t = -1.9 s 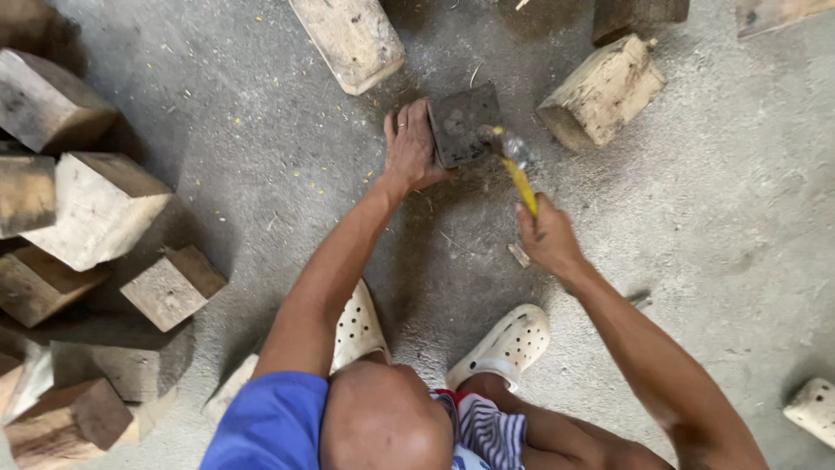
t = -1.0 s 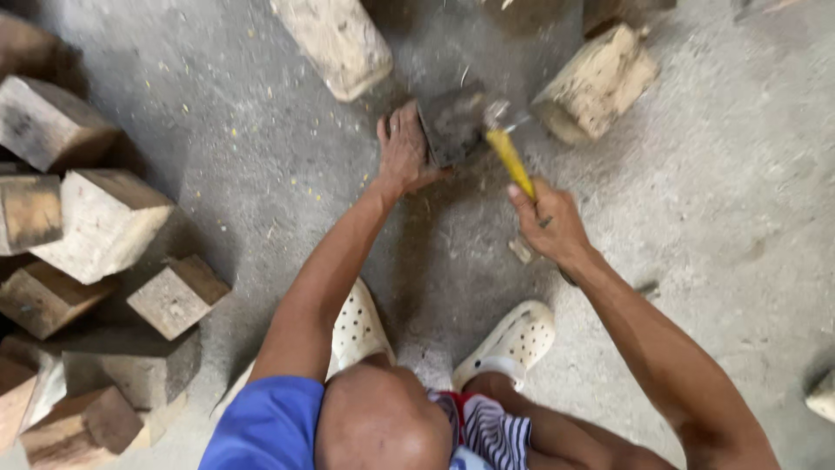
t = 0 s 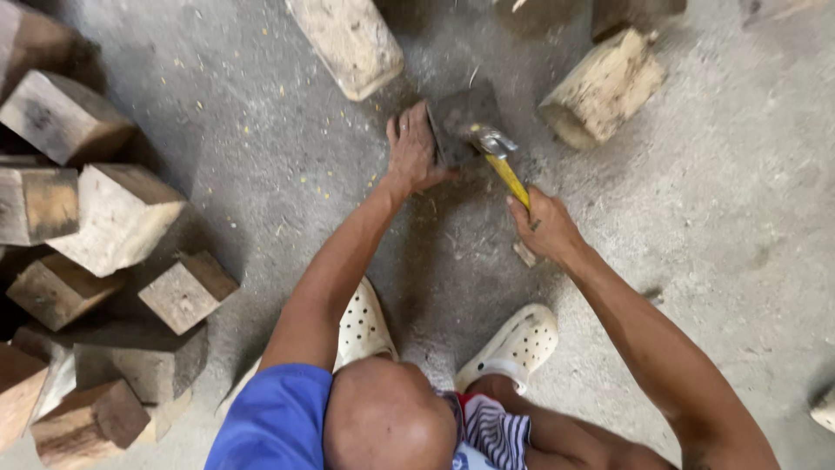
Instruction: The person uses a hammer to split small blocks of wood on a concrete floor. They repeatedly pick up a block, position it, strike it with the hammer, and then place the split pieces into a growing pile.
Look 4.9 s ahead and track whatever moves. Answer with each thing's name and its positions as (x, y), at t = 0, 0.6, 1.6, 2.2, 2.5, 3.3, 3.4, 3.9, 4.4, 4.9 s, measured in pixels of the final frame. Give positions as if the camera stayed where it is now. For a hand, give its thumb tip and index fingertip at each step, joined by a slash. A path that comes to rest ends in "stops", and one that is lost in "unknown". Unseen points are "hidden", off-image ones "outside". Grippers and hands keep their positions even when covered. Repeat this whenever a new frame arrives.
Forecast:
yellow-handled claw hammer: (511, 183) (550, 179) (516, 156) (521, 177) (567, 213) (558, 224) (559, 222) (562, 228) (560, 222) (533, 204)
dark grey weathered wood block: (463, 125) (462, 120) (450, 126) (462, 135) (456, 148) (452, 140) (454, 129) (434, 122) (458, 130) (460, 122)
left hand: (456, 177)/(422, 101) (456, 171)/(420, 97) (452, 171)/(408, 98) (458, 184)/(423, 112) (462, 182)/(426, 124) (393, 151)/(451, 140) (404, 144)/(459, 136) (436, 135)/(457, 152) (456, 180)/(401, 105) (458, 174)/(424, 101)
right hand: (507, 199)/(520, 209) (537, 196)/(539, 206) (510, 173)/(521, 185) (523, 195)/(526, 210) (562, 228)/(563, 242) (560, 252)/(567, 256) (561, 251)/(567, 256) (558, 252)/(568, 257) (556, 241)/(559, 250) (531, 222)/(535, 217)

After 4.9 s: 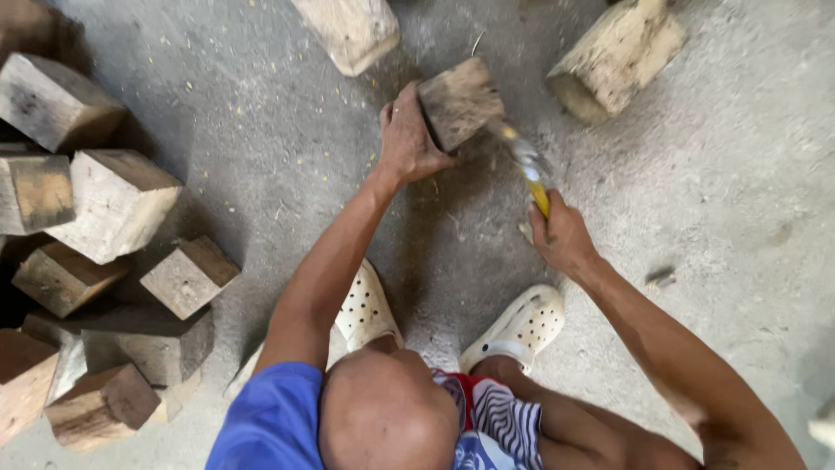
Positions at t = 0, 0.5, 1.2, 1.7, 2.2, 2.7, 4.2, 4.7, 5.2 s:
yellow-handled claw hammer: (536, 191) (522, 179) (562, 242) (570, 195) (552, 178) (539, 183) (574, 178) (554, 178) (565, 169)
dark grey weathered wood block: (459, 104) (454, 109) (412, 149) (467, 115) (487, 123) (485, 124) (494, 115) (499, 120) (503, 110)
left hand: (457, 160)/(421, 82) (454, 166)/(417, 86) (415, 202)/(357, 126) (469, 162)/(426, 84) (467, 165)/(448, 85) (479, 164)/(447, 84) (478, 167)/(455, 81) (481, 169)/(461, 83) (481, 167)/(464, 77)
right hand: (534, 210)/(539, 205) (528, 200)/(533, 213) (558, 261)/(564, 272) (577, 228)/(565, 232) (547, 205)/(549, 206) (540, 202)/(546, 212) (551, 192)/(553, 214) (544, 199)/(549, 217) (553, 201)/(553, 220)

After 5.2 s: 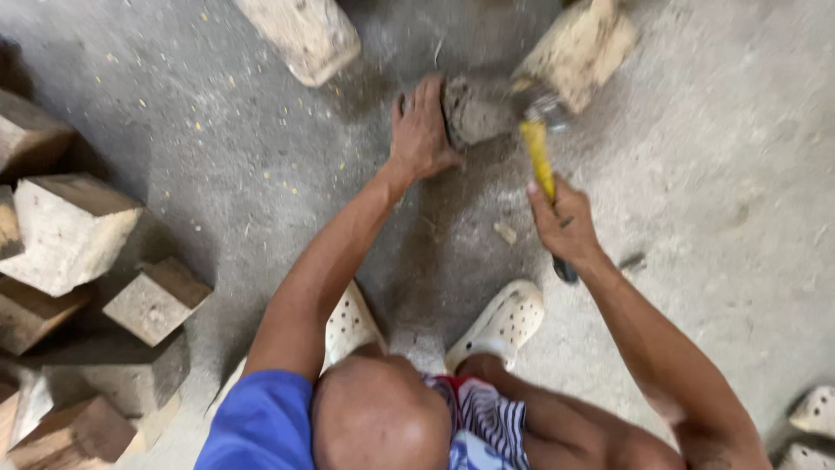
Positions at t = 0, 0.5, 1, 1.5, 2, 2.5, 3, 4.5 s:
yellow-handled claw hammer: (540, 162) (547, 160) (516, 155) (600, 182) (554, 182) (545, 223) (564, 230) (531, 210)
dark grey weathered wood block: (478, 110) (474, 113) (472, 119) (468, 122) (467, 112) (388, 178) (81, 57) (50, 117)
pale whitish wood block: (300, 35) (300, 35) (300, 35) (300, 35) (300, 35) (300, 35) (300, 35) outside
left hand: (460, 166)/(437, 80) (460, 163)/(430, 78) (461, 166)/(435, 81) (459, 164)/(424, 86) (461, 170)/(423, 95) (391, 178)/(348, 152) (84, 86)/(128, 90) (331, 85)/(302, 59)
right hand: (531, 193)/(533, 212) (522, 183)/(527, 193) (505, 172)/(517, 186) (598, 206)/(576, 212) (547, 210)/(547, 223) (547, 244)/(557, 258) (556, 237)/(568, 253) (534, 229)/(549, 247)

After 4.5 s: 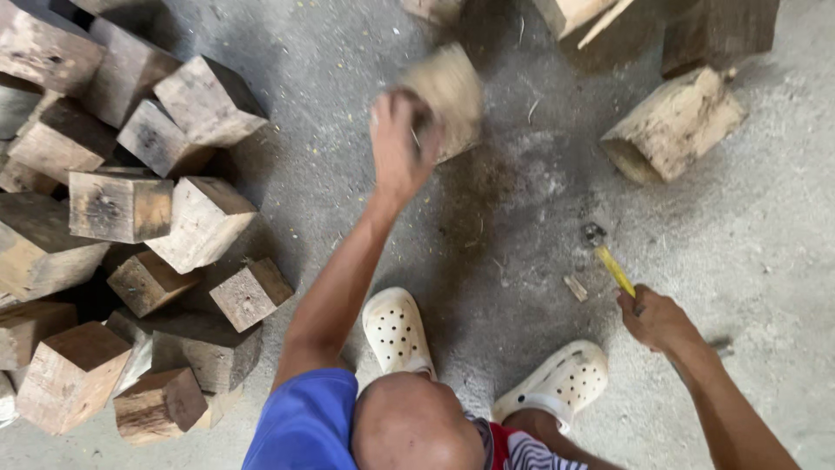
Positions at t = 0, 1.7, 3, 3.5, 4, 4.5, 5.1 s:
yellow-handled claw hammer: (616, 272) (549, 301) (674, 300) (710, 308) (637, 268) (608, 279) (627, 324)
pale whitish wood block: (441, 102) hidden (583, 252) (531, 220) (544, 228) (547, 237) (571, 249)
right hand: (616, 293)/(630, 314) (553, 333)/(553, 329) (655, 324)/(643, 322) (695, 342)/(672, 330) (629, 309)/(621, 308) (600, 305)/(597, 319) (614, 342)/(609, 355)

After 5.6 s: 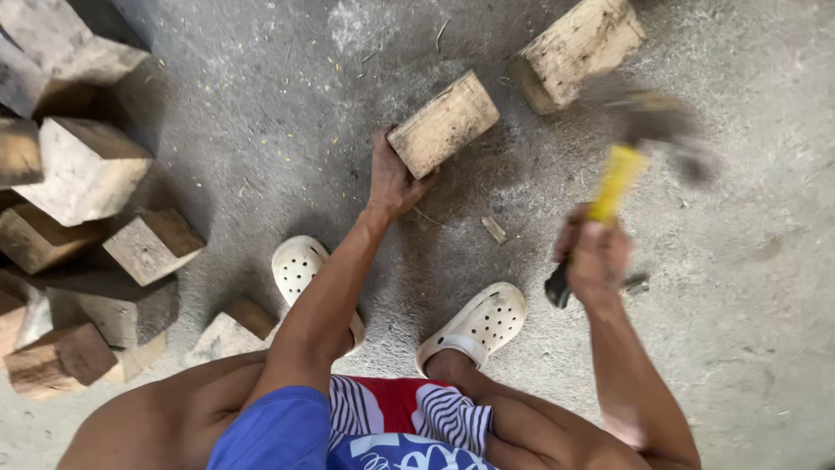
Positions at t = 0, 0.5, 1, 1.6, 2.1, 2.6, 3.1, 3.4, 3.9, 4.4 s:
yellow-handled claw hammer: (613, 187) (537, 186) (777, 290) (769, 305) (574, 181) (589, 146) (626, 149) (543, 169) (548, 178) (498, 261)
pale whitish wood block: (444, 124) (437, 129) (477, 154) (482, 121) (482, 118) (482, 117) (478, 125) (478, 132) (488, 128) (328, 178)
left hand: (436, 171)/(402, 127) (436, 169)/(396, 119) (439, 181)/(451, 161) (467, 183)/(431, 96) (464, 168)/(434, 85) (463, 173)/(435, 89) (458, 182)/(431, 97) (460, 182)/(436, 98) (466, 179)/(446, 101) (363, 182)/(377, 97)
right hand: (590, 227)/(576, 222) (531, 208)/(528, 216) (712, 286)/(688, 261) (757, 325)/(717, 277) (558, 215)/(550, 223) (572, 182)/(561, 193) (606, 192)/(581, 199) (551, 186)/(554, 207) (535, 206)/(534, 223) (499, 286)/(512, 271)

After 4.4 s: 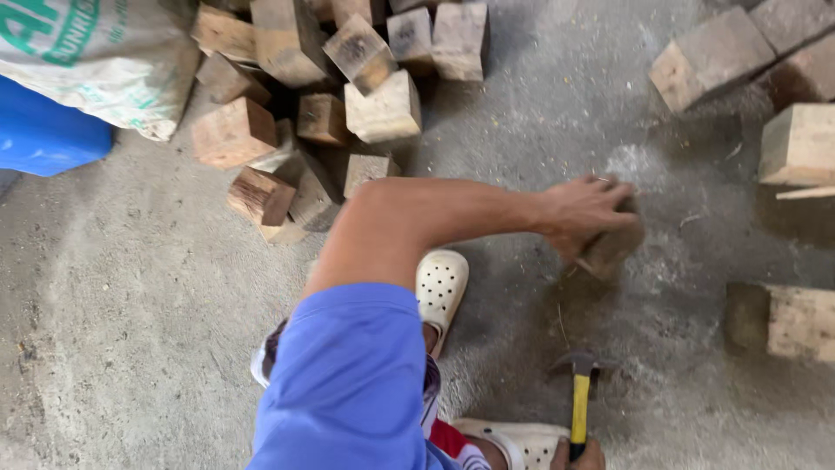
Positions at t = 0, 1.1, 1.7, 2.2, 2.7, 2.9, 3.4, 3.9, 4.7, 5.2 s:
yellow-handled claw hammer: (579, 411) (583, 418) (606, 442) (611, 445) (603, 436) (604, 438) (613, 438) (629, 439) (630, 446) (626, 449)
pale whitish wood block: (608, 238) (436, 88) (436, 88) (436, 88) (436, 88) (436, 88) (436, 88) hidden hidden hidden
tan wood block with dark specks: (785, 321) (785, 321) (750, 326) (735, 337) (737, 333) (738, 338) (737, 335) (703, 383) (728, 362) (741, 361)
left hand: (570, 260)/(639, 220) (620, 300)/(686, 263) (668, 326)/(743, 326) (694, 352)/(720, 357) (708, 348)/(715, 350) (736, 291)/(723, 288) (654, 333)/(724, 272) (613, 341)/(667, 346) (645, 355)/(690, 382) (690, 378)/(801, 348)
right hand: (565, 432)/(585, 431) (571, 440)/(588, 445) (583, 454)/(593, 466) (589, 458)/(600, 468) (582, 449)/(588, 461) (584, 449)/(592, 462) (588, 449)/(596, 463) (604, 450)/(617, 460) (605, 458)/(614, 469) (602, 462)/(624, 467)

